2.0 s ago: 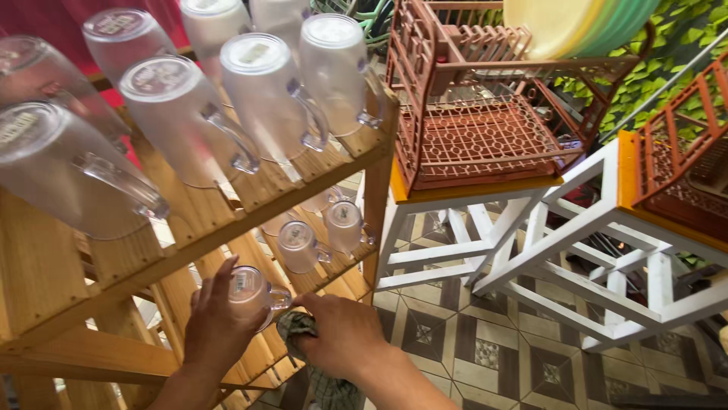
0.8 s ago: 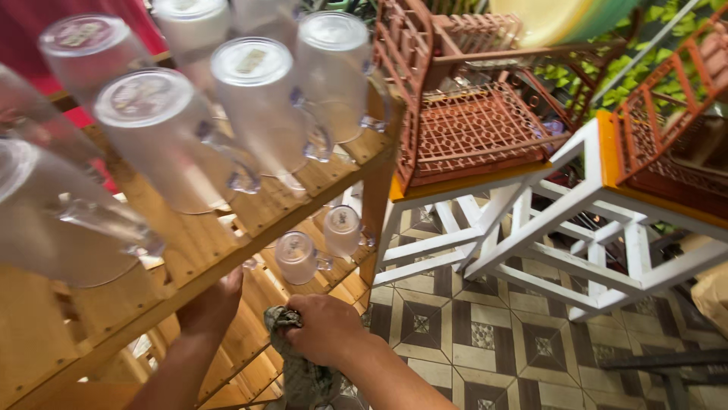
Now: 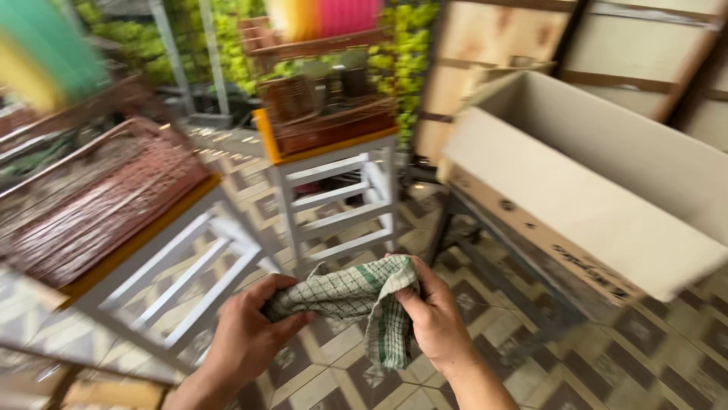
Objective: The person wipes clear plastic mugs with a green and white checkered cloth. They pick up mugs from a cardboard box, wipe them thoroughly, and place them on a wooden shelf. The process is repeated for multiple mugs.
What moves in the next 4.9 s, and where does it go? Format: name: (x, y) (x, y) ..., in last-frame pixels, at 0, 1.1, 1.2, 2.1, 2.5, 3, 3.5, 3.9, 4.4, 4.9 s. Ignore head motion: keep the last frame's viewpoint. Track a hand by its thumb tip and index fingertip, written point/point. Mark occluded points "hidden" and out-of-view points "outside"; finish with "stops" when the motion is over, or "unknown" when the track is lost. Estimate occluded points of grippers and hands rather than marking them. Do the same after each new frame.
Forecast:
green and white checkered cloth: (358, 298) (616, 210) (684, 197) outside (716, 164) outside outside outside (659, 54) (642, 57)
large clear plastic mug: hidden hidden hidden hidden (577, 195) (600, 189) (662, 118) (658, 87) (600, 68) (564, 87)
left hand: (310, 315)/(300, 289) (576, 142)/(577, 135) (579, 136)/(577, 132) (619, 206)/(615, 196) (597, 233)/(576, 208) (606, 183)/(581, 176) (671, 116)/(668, 138) (686, 75)/(640, 85) (623, 58)/(587, 67) (592, 82)/(561, 86)
right hand: (395, 284)/(385, 264) (671, 210)/(648, 207) outside/(727, 200) (722, 174)/outside (726, 182)/outside outside outside outside (647, 97)/(660, 54) (641, 84)/(654, 41)

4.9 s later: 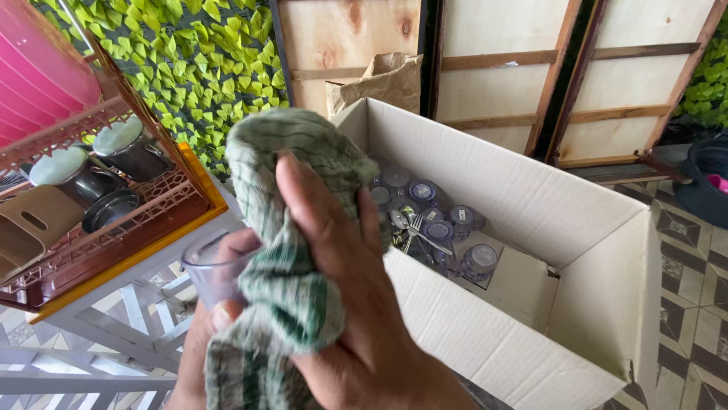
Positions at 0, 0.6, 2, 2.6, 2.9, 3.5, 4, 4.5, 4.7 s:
green and white checkered cloth: (279, 251) (385, 238) (482, 249) (487, 234) (527, 264) (550, 228) (512, 243) (462, 310) (488, 278)
large clear plastic mug: (222, 271) (291, 231) (450, 228) (412, 224) (444, 213) (432, 234) (407, 223) (402, 241) (426, 284)
left hand: (228, 287)/(269, 223) (303, 247)/(287, 206) (470, 259)/(390, 161) (383, 223)/(371, 161) (452, 224)/(389, 155) (439, 230)/(387, 175) (413, 223)/(347, 168) (399, 256)/(347, 181) (443, 310)/(412, 230)
right hand: (278, 317)/(307, 200) (357, 319)/(390, 225) (532, 193)/(479, 137) (510, 214)/(506, 129) (498, 243)/(521, 146) (541, 234)/(547, 150) (513, 235)/(504, 156) (455, 284)/(481, 200) (546, 249)/(537, 173)

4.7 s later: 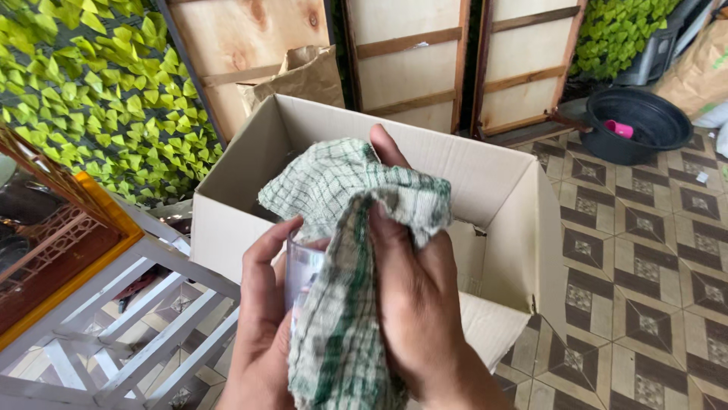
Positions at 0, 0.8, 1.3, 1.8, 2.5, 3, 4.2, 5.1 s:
green and white checkered cloth: (347, 256) (537, 289) (521, 236) (505, 256) (439, 221) (530, 210) (440, 236) (564, 253)
large clear plastic mug: (303, 273) (410, 327) (474, 267) (436, 227) (372, 252) (440, 258) (338, 273) (367, 287)
left hand: (312, 296)/(291, 223) (386, 257)/(409, 249) (443, 299)/(451, 261) (416, 283)/(420, 238) (406, 301)/(395, 276) (477, 301)/(446, 273) (358, 302)/(355, 272) (451, 342)/(455, 301)
right hand: (386, 220)/(383, 150) (552, 317)/(514, 262) (557, 212)/(528, 192) (493, 276)/(520, 182) (461, 191)/(449, 140) (550, 234)/(574, 168) (444, 238)/(457, 184) (466, 328)/(444, 289)

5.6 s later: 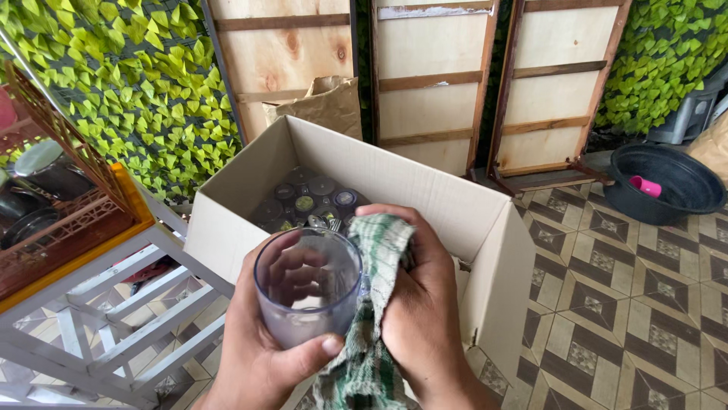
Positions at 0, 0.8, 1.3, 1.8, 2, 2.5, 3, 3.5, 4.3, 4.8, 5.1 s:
green and white checkered cloth: (373, 296) (371, 291) (443, 306) (380, 298) (308, 300) (286, 304) (382, 324) (401, 327) (305, 267) (370, 294) (432, 295)
large clear plastic mug: (309, 290) (310, 279) (362, 292) (305, 282) (260, 279) (224, 239) (315, 260) (319, 304) (232, 248) (306, 275) (364, 306)
left hand: (341, 339)/(297, 230) (329, 283)/(305, 235) (385, 294)/(339, 238) (318, 281)/(289, 234) (258, 263)/(266, 230) (261, 263)/(195, 198) (362, 277)/(281, 226) (343, 298)/(293, 252) (256, 248)/(221, 196) (312, 257)/(305, 224) (387, 332)/(358, 252)
right hand: (369, 249)/(362, 222) (377, 300)/(385, 243) (459, 286)/(464, 245) (378, 272)/(391, 225) (309, 281)/(326, 227) (284, 299)/(307, 237) (409, 306)/(401, 241) (403, 316)/(404, 239) (321, 266)/(332, 208) (373, 283)/(388, 231) (436, 238)/(409, 210)

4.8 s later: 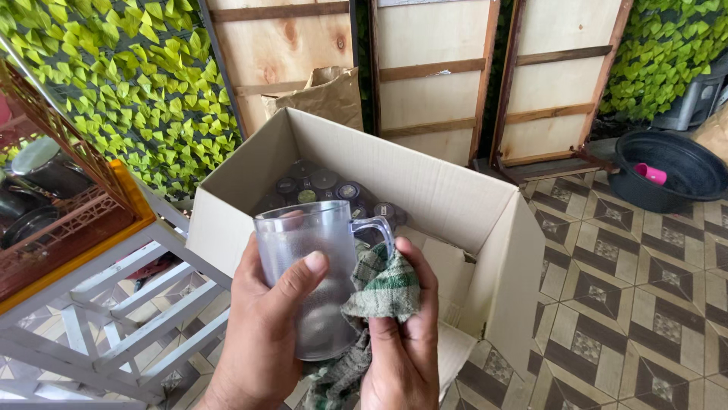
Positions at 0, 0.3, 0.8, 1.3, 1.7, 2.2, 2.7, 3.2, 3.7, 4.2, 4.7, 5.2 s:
green and white checkered cloth: (378, 298) (441, 297) (406, 229) (360, 223) (428, 237) (364, 306) (431, 223) (163, 250) (190, 291) (154, 269) (293, 178) (388, 152)
large clear plastic mug: (309, 279) (371, 311) (360, 320) (292, 279) (292, 269) (316, 305) (303, 298) (206, 311) (157, 317) (122, 258) (290, 161) (399, 166)
left hand: (317, 261)/(306, 224) (398, 339)/(363, 253) (348, 324)/(362, 258) (284, 272)/(301, 216) (294, 274)/(298, 224) (360, 341)/(353, 247) (312, 341)/(312, 255) (209, 326)/(228, 251) (136, 368)/(187, 275) (21, 200)/(152, 176) (224, 147)/(285, 142) (346, 153)/(383, 142)
right hand: (381, 287)/(395, 231) (446, 238)/(416, 208) (435, 242)/(401, 183) (378, 233)/(344, 189) (488, 199)/(488, 175) (418, 310)/(391, 270) (502, 190)/(539, 143) (205, 278)/(192, 217) (187, 335)/(160, 331) (190, 304)/(161, 234) (331, 219)/(304, 176) (392, 239)/(407, 152)

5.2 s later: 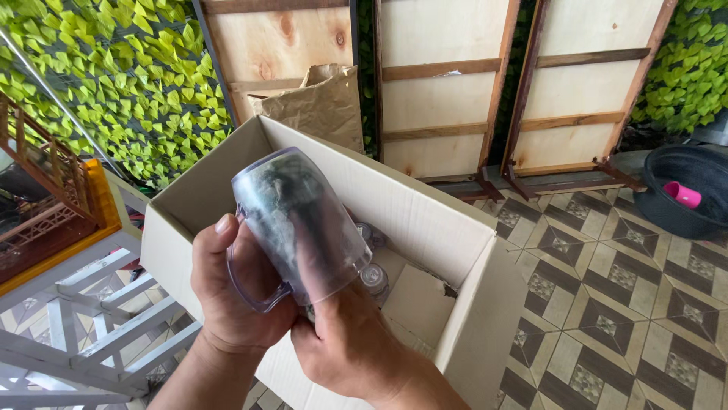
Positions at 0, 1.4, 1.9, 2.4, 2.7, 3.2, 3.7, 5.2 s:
green and white checkered cloth: (284, 211) outside outside (126, 339) (171, 270) (200, 281) (242, 265) outside
large clear plastic mug: (300, 225) outside outside (138, 290) (198, 285) (220, 301) (257, 277) outside
left hand: (219, 216)/(297, 189) outside/(35, 289) outside/(38, 270) (16, 264)/(128, 224) (156, 260)/(186, 227) (115, 276)/(194, 245) (201, 247)/(228, 222) outside
right hand: (290, 311)/(294, 218) outside outside (110, 388)/(134, 256) (197, 342)/(139, 265) (228, 345)/(177, 287) (262, 326)/(226, 255) outside

